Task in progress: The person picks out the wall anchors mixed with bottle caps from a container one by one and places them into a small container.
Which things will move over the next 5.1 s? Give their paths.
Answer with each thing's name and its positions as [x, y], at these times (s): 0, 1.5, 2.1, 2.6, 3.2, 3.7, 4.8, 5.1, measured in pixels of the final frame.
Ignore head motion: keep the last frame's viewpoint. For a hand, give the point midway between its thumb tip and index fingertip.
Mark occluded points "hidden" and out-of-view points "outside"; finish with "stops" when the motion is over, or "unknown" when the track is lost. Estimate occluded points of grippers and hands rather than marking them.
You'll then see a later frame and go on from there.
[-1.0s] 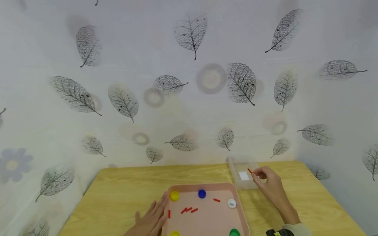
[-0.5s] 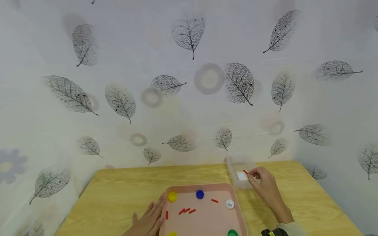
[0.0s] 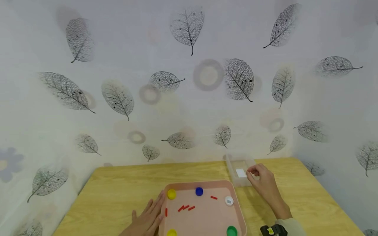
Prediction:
red wall anchor: [214, 197] [214, 197] [214, 197] [214, 197] [214, 197] [214, 198] [220, 186] [227, 179]
right hand: [247, 173] [234, 181] [224, 191] [217, 197] [216, 198] [216, 199] [222, 190] [231, 182]

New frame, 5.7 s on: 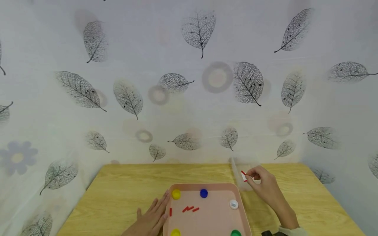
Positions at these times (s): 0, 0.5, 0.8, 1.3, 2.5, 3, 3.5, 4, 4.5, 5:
right hand: [247, 177] [251, 176] [253, 175] [252, 176] [251, 176] [251, 175] [245, 175] [230, 183] [214, 192] [203, 203]

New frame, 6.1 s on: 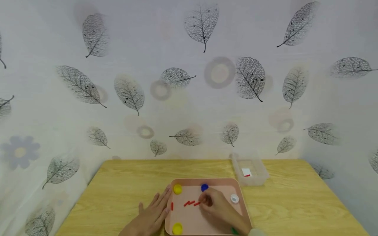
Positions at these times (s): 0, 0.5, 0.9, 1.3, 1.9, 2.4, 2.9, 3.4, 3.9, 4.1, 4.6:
red wall anchor: [197, 204] [196, 204] [197, 204] [197, 204] [201, 197] [206, 189] [214, 178] [225, 171] [233, 168] [234, 168] [242, 166]
right hand: [200, 204] [199, 205] [199, 206] [200, 204] [205, 199] [209, 192] [218, 181] [228, 175] [237, 172] [238, 173] [245, 170]

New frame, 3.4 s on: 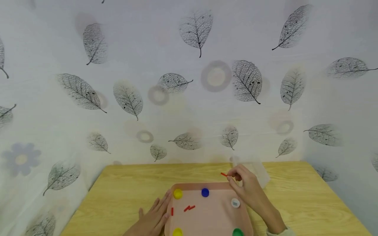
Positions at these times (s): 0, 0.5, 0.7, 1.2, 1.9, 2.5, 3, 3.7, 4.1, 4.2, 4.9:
red wall anchor: [224, 174] [232, 171] [233, 172] [241, 170] [247, 169] [246, 171] [246, 172] [243, 177] stops
right hand: [227, 179] [236, 175] [237, 176] [245, 174] [251, 173] [250, 175] [250, 175] [250, 174] [251, 172] [251, 171] [236, 176]

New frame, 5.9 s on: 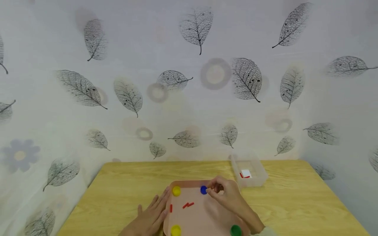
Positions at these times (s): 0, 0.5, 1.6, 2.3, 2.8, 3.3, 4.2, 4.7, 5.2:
red wall anchor: [191, 205] [191, 205] [190, 205] [190, 204] [191, 200] [195, 196] [205, 183] [214, 177] [222, 173]
right hand: [206, 190] [198, 197] [192, 205] [193, 205] [195, 203] [199, 198] [208, 187] [217, 181] [226, 177]

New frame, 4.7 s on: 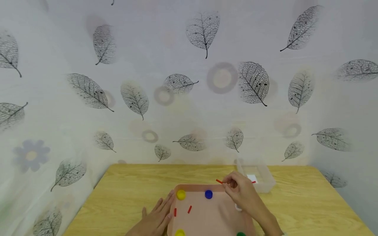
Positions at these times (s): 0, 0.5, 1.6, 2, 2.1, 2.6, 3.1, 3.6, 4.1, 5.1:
red wall anchor: [219, 182] [228, 178] [245, 173] [249, 173] [249, 173] [250, 173] [250, 173] [251, 182] [251, 182] hidden
right hand: [223, 186] [231, 182] [249, 177] [253, 177] [253, 177] [254, 177] [254, 177] [254, 177] [254, 176] [238, 177]

